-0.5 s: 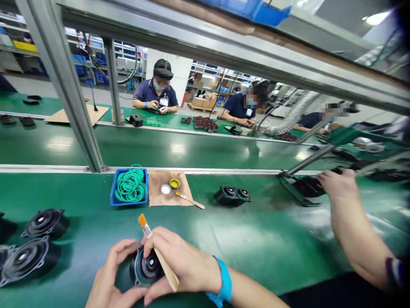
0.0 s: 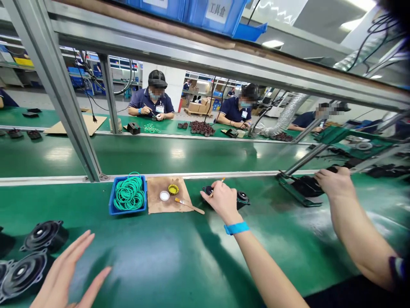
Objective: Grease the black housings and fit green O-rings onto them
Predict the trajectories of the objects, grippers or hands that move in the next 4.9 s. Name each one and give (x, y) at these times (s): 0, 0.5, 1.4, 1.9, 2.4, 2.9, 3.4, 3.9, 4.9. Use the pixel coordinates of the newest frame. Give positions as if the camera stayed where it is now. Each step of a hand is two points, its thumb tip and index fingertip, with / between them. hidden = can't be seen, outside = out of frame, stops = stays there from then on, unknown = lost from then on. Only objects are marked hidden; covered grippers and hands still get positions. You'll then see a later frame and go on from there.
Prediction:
wooden-handled brush: (218, 187) (161, 186) (136, 236) (138, 257) (147, 281) (150, 262) (155, 241) (148, 239) (151, 244)
black round housing: (27, 274) (28, 271) (114, 272) (113, 271) (117, 268) (118, 269) (120, 270) (120, 270) (115, 278)
green O-ring: hidden hidden (109, 271) (110, 270) (115, 273) (115, 271) (120, 269) (120, 268) (115, 278)
left hand: (99, 263)/(88, 234) (44, 270)/(48, 240) (128, 291)/(110, 252) (122, 290)/(113, 261) (110, 289)/(119, 281) (121, 283)/(112, 271) (131, 282)/(115, 260) (131, 283)/(116, 259) (117, 279)/(113, 268)
right hand: (205, 191)/(213, 189) (152, 186)/(153, 188) (119, 246)/(129, 245) (117, 290)/(132, 269) (131, 283)/(133, 293) (136, 266)/(136, 272) (148, 237)/(147, 259) (137, 240)/(141, 259) (137, 246)/(135, 260)

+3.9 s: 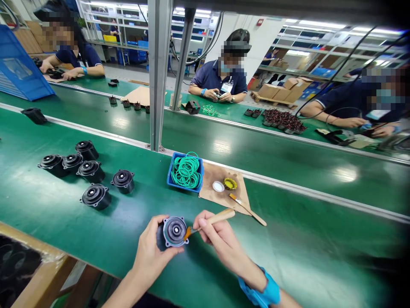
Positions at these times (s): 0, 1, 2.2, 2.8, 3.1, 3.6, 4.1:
wooden-handled brush: (209, 222) (218, 229) (201, 270) (207, 232) (297, 213) (281, 187) (195, 169)
black round housing: (174, 232) (174, 238) (170, 236) (184, 241) (269, 217) (341, 237) (341, 237)
black round housing: (122, 181) (122, 181) (122, 181) (122, 181) (122, 181) (130, 189) (166, 221)
green O-ring: (175, 231) (177, 239) (173, 235) (190, 241) (278, 219) (349, 236) (349, 236)
left hand: (178, 245)/(169, 221) (171, 238)/(170, 228) (171, 244)/(168, 225) (179, 245)/(179, 236) (160, 203)/(155, 180) (135, 192)/(139, 175) (162, 235)/(163, 202)
right hand: (200, 218)/(196, 235) (203, 224)/(196, 234) (191, 265)/(190, 275) (179, 265)/(201, 234) (275, 232)/(285, 219) (260, 189)/(270, 194) (187, 171)/(190, 179)

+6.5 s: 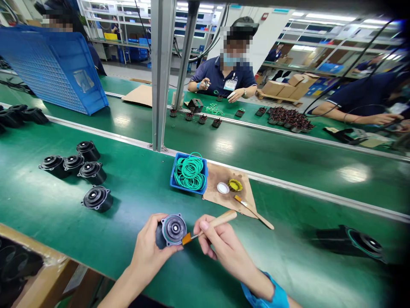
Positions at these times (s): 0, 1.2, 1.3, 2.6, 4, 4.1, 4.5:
wooden-handled brush: (209, 226) (224, 228) (222, 229) (216, 276) (357, 226) (367, 225) (306, 200)
black round housing: (173, 230) (183, 247) (183, 247) (181, 235) (327, 229) (328, 230) (382, 258)
black round housing: (97, 198) (97, 198) (97, 198) (97, 198) (97, 198) (105, 201) (150, 219)
green O-ring: (174, 229) (185, 246) (185, 246) (184, 233) hidden hidden outside
left hand: (178, 244)/(169, 221) (181, 247)/(181, 234) (181, 247)/(182, 234) (184, 245)/(180, 224) unknown
right hand: (199, 219)/(195, 237) (206, 223)/(207, 247) (206, 223)/(208, 251) (204, 267)/(203, 276) (319, 218)/(347, 219) (324, 220)/(355, 219) (294, 194)/(283, 194)

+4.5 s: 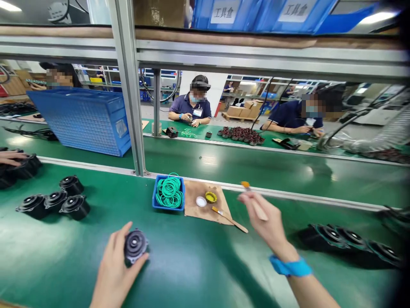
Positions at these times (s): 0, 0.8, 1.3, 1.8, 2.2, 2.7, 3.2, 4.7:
wooden-handled brush: (254, 201) (175, 183) (176, 219) (178, 244) (185, 265) (183, 270) (194, 239) (195, 242)
black round housing: (135, 246) (158, 257) (160, 255) (158, 254) (160, 255) (159, 254) (160, 256) (170, 270)
green O-ring: hidden hidden (160, 241) (160, 250) (160, 254) (159, 254) (161, 256) (172, 270)
left hand: (140, 249)/(129, 225) (158, 269)/(151, 238) (160, 270)/(147, 238) (161, 270)/(155, 242) (157, 269)/(155, 261) (152, 266)/(154, 264) (167, 268)/(155, 247) (173, 277)/(163, 258)
right hand: (245, 197)/(241, 199) (173, 186)/(171, 190) (162, 223)/(169, 225) (165, 261)/(172, 253) (172, 263)/(173, 270) (177, 269)/(173, 278) (186, 233)/(182, 249) (181, 240)/(182, 259)

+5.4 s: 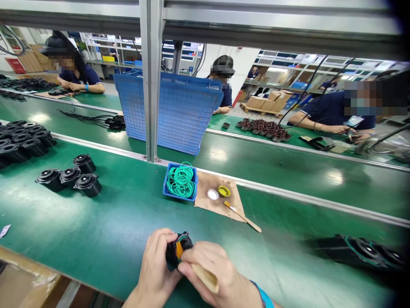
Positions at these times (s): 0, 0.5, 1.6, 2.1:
wooden-handled brush: (196, 268) (200, 275) (190, 275) (234, 247)
black round housing: (179, 252) (177, 248) (174, 247) (167, 254)
green O-ring: (183, 247) (180, 247) (178, 246) (168, 253)
left hand: (177, 255)/(177, 241) (179, 254)/(174, 238) (174, 256)/(171, 237) (176, 279)/(164, 235)
right hand: (184, 265)/(182, 270) (196, 274)/(194, 284) (187, 281)/(185, 284) (222, 242)/(209, 243)

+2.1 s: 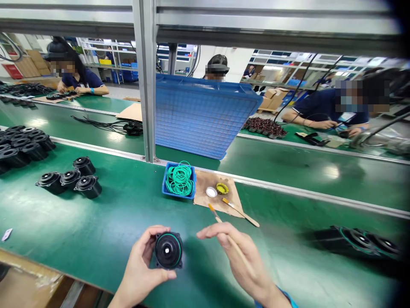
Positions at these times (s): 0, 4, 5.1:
wooden-handled brush: (231, 240) hidden (191, 171)
black round housing: (88, 187) (88, 187) (144, 228)
black round housing: (49, 182) (49, 182) (106, 242)
black round housing: (69, 180) (94, 181) (118, 210)
black round housing: (84, 166) (111, 177) (138, 201)
left hand: (176, 274)/(164, 233) (106, 167)/(111, 166) (150, 233)/(150, 207)

